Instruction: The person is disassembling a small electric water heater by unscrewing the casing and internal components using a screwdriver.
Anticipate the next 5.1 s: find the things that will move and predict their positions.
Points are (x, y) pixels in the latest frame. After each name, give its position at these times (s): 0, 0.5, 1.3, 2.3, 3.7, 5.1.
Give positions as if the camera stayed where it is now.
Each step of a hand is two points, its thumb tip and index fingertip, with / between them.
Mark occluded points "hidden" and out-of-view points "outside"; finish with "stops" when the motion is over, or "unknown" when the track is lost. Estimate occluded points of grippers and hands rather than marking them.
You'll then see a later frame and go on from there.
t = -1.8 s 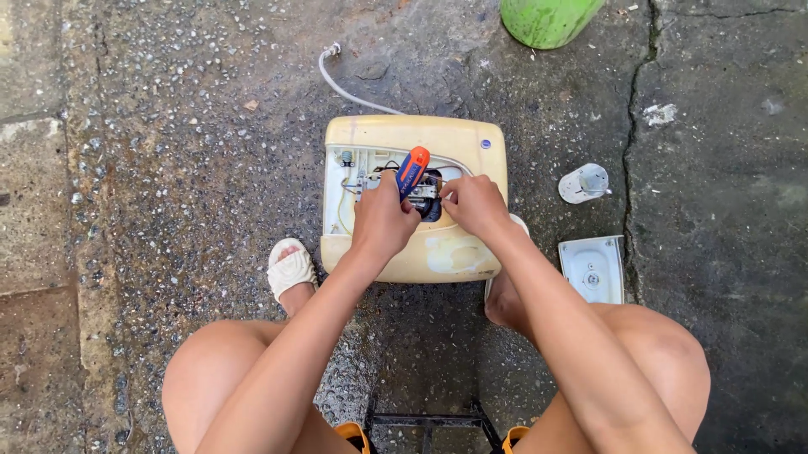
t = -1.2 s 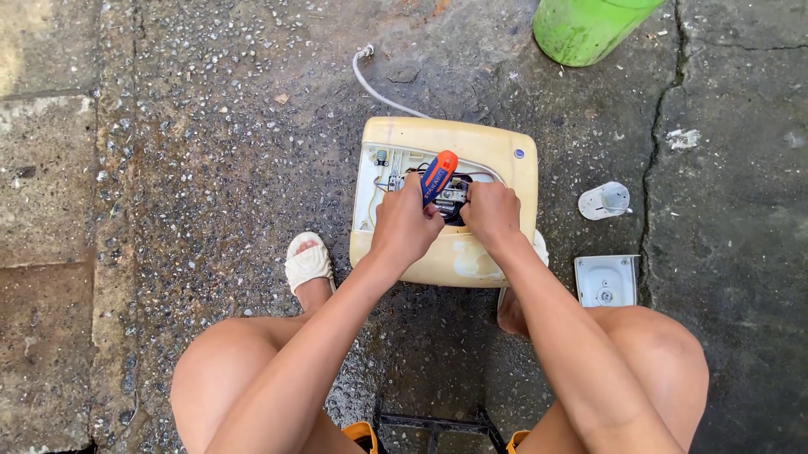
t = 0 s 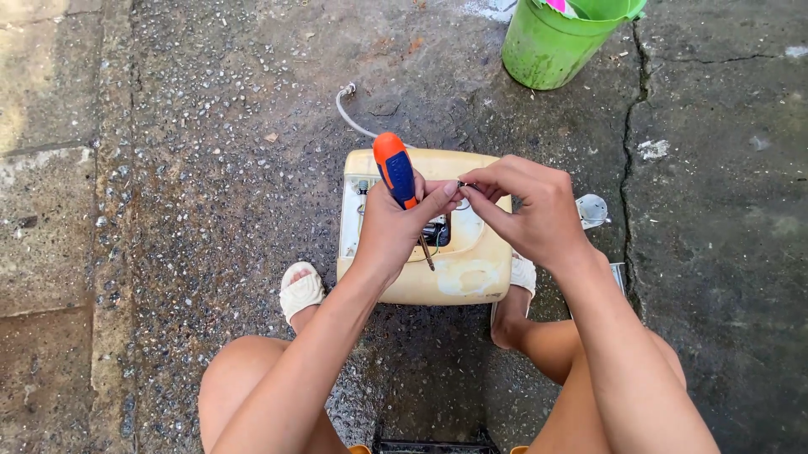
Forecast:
orange and blue screwdriver: (403, 189) (403, 191) (442, 200) (421, 169) (374, 195) (362, 212)
small metal screw: (461, 184) (460, 192) (712, 174) hidden hidden hidden
left hand: (454, 184)/(426, 199) (457, 188)/(422, 201) (482, 204)/(452, 217) (446, 165)/(439, 169) (384, 210)/(386, 189) (379, 225)/(369, 205)
right hand: (471, 186)/(462, 180) (470, 191)/(458, 189) (706, 184)/(717, 176) (661, 257)/(657, 249) (381, 196)/(365, 176) (357, 212)/(367, 206)

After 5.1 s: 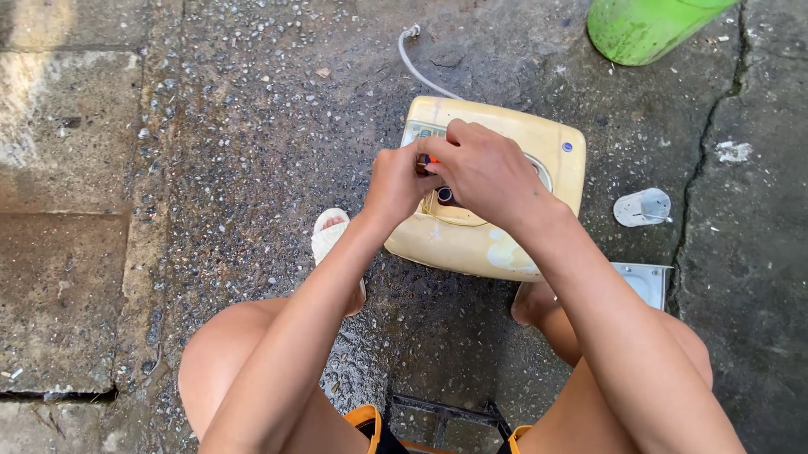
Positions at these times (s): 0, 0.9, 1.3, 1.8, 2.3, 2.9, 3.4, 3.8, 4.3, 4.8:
orange and blue screwdriver: (428, 164) (441, 153) stops
right hand: (429, 161)/(440, 158) (432, 163)/(437, 133) (439, 167)/(435, 140) (430, 172)/(426, 134) (447, 153)/(429, 136) (438, 169)/(431, 139) (439, 161)/(435, 138) (440, 162)/(433, 140) (444, 156)/(433, 143) (447, 162)/(424, 133)

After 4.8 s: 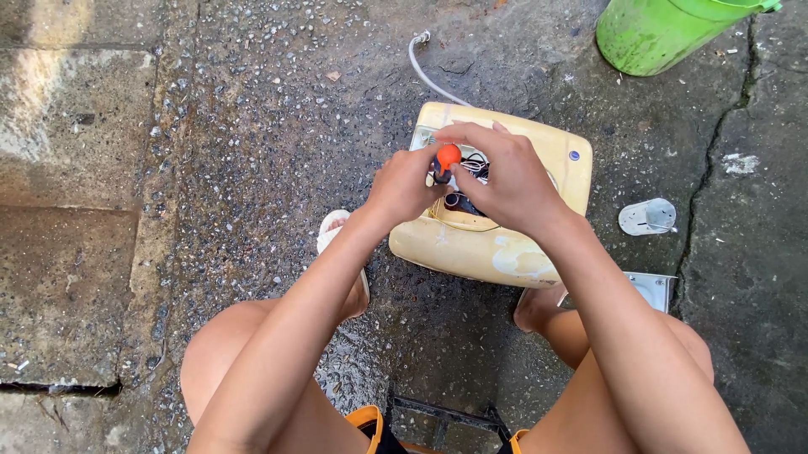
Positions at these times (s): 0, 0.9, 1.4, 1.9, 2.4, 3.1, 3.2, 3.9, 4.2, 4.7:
orange and blue screwdriver: (446, 161) (452, 165) (445, 165) (395, 109) (384, 96) (428, 74) (425, 72) (423, 76) (452, 86) (488, 116)
small metal screw: hidden hidden hidden hidden hidden hidden hidden (488, 140) outside (642, 320)
left hand: (445, 190)/(444, 165) (440, 190)/(441, 167) (445, 184)/(437, 173) (417, 119)/(402, 128) (411, 102)/(392, 119) (461, 79)/(440, 95) (458, 76)/(440, 90) (454, 85)/(430, 95) (481, 100)/(453, 110) (514, 130)/(494, 138)
right hand: (456, 167)/(435, 138) (452, 175)/(428, 151) (448, 180)/(430, 135) (476, 180)/(470, 170) (437, 195)/(442, 196) (435, 192)/(438, 194) (435, 193)/(438, 194) (494, 143)/(492, 131) outside (644, 317)/(649, 319)

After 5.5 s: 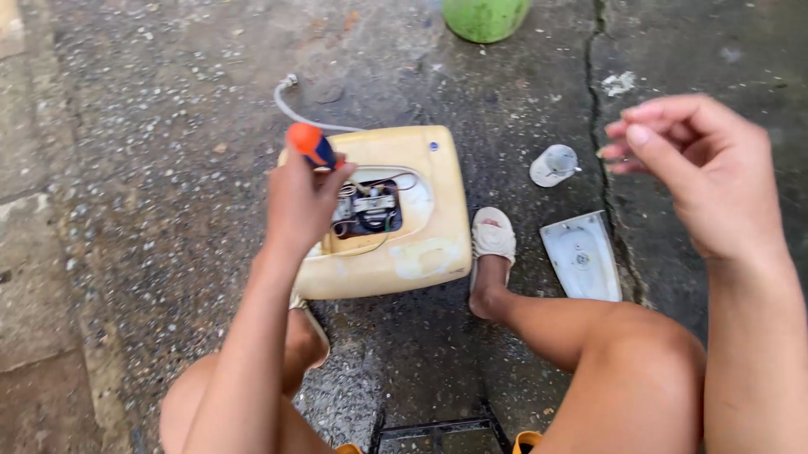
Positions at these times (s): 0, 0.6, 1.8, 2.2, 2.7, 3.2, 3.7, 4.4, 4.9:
orange and blue screwdriver: (321, 154) (331, 166) (259, 122) (254, 124) (253, 125) (254, 136) (258, 132) (276, 132) (268, 133)
left hand: (351, 167)/(327, 155) (345, 183)/(334, 166) (273, 134)/(260, 135) (268, 138)/(253, 139) (266, 141)/(252, 140) (262, 156)/(257, 143) (266, 155)/(260, 143) (281, 155)/(277, 140) (274, 159)/(269, 143)
right hand: (624, 136)/(624, 124) (328, 162)/(307, 120) (394, 190)/(395, 193) (396, 189)/(398, 192) (403, 181)/(405, 189) (398, 189)/(399, 190) (395, 187)/(396, 186) (391, 189)/(392, 188) (396, 165)/(400, 165)

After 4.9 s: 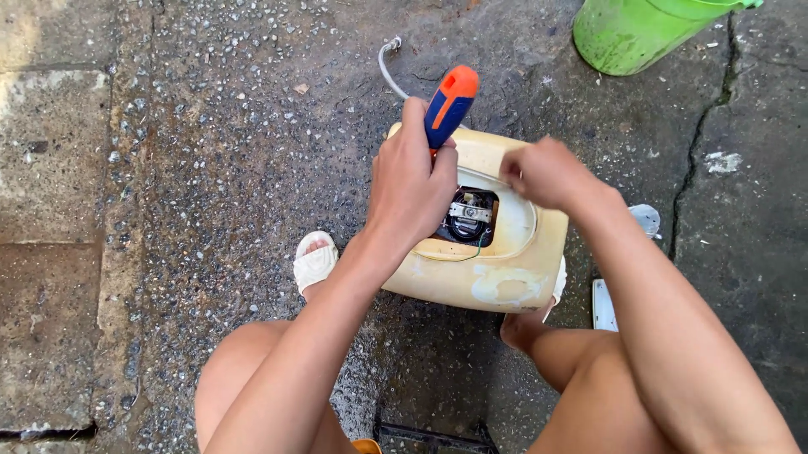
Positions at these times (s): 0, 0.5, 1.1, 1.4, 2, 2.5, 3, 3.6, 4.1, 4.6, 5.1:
orange and blue screwdriver: (442, 122) (443, 117) (448, 119) (439, 122) (430, 121) (417, 114) (437, 140) (430, 148) (428, 148) (430, 148) (416, 158)
left hand: (436, 151)/(438, 133) (439, 146)/(438, 128) (443, 147)/(441, 126) (433, 148)/(430, 127) (427, 150)/(423, 137) (441, 124)/(426, 121) (445, 150)/(439, 130) (431, 167)/(439, 137) (430, 165)/(430, 161) (432, 169)/(423, 138) (428, 168)/(416, 147)
right hand: (506, 180)/(508, 181) (471, 200)/(468, 197) (471, 198)/(474, 196) (472, 197)/(475, 198) (469, 180)/(474, 185) (482, 159)/(477, 155) (486, 142)/(478, 119) (435, 151)/(425, 121) (422, 151)/(427, 131) (422, 163)/(426, 134) (425, 165)/(418, 133)

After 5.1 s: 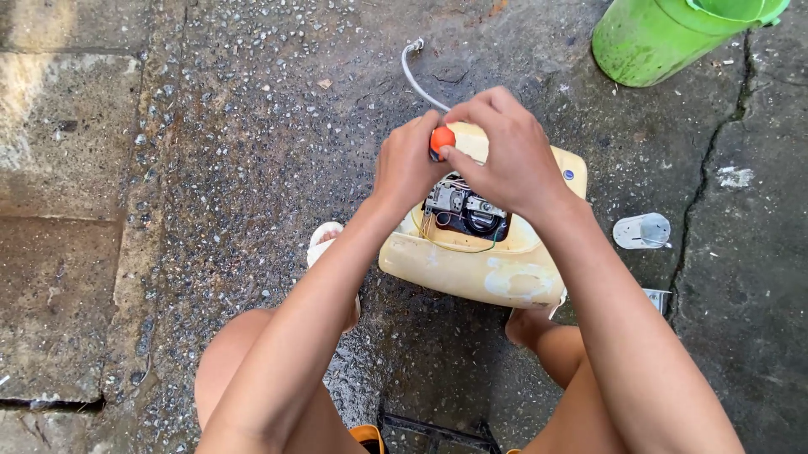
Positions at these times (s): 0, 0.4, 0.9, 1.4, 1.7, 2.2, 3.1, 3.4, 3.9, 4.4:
orange and blue screwdriver: (441, 146) (456, 145) (459, 139) (458, 138) (457, 138) stops
right hand: (450, 152)/(446, 120) (459, 158)/(451, 121) (447, 151)/(436, 110) (447, 146)/(460, 122) (457, 147)/(441, 114) (445, 152)/(446, 116) (455, 142)/(451, 111) (450, 156)/(450, 100) (463, 142)/(453, 96) (456, 151)/(447, 98)

